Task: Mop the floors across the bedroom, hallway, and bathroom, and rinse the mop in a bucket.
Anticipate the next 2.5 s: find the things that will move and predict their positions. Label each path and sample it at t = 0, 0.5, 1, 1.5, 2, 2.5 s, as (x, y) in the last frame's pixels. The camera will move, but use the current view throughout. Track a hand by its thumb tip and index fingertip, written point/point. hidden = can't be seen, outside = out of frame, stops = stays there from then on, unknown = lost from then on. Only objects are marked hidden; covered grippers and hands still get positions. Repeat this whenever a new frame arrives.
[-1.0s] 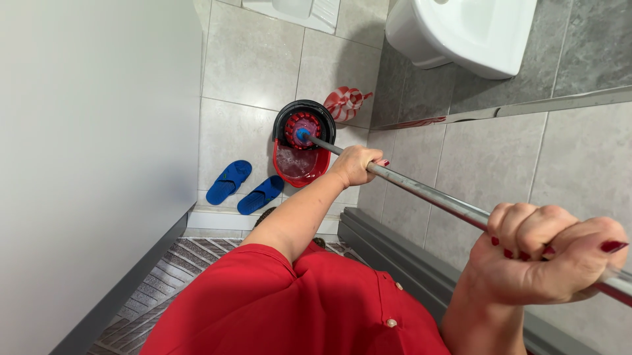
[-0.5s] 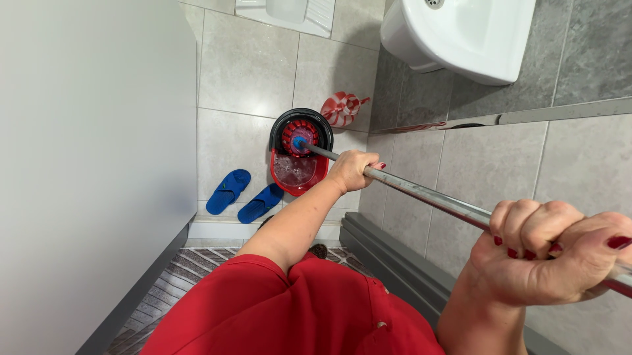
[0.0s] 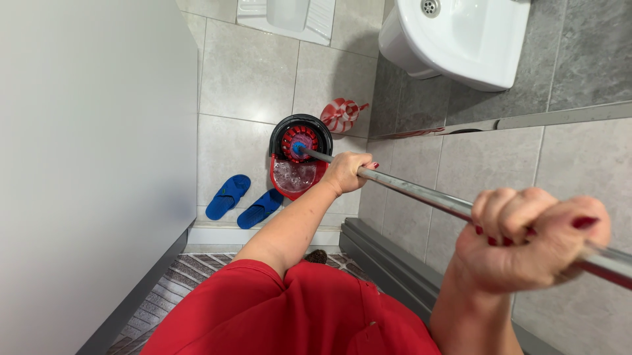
mop with metal handle and purple head: (385, 180) (395, 185) (391, 204) (460, 254) (478, 272) outside
left hand: (376, 166)/(361, 171) (358, 178)/(352, 167) (357, 240)/(351, 218) (369, 270)/(370, 249) (352, 276)/(353, 259) (317, 298)/(310, 278)
right hand: (580, 212)/(547, 231) (508, 200)/(490, 209) (422, 188)/(421, 194) (545, 246)/(525, 241) (614, 261)/(574, 254) (488, 348)/(478, 343)

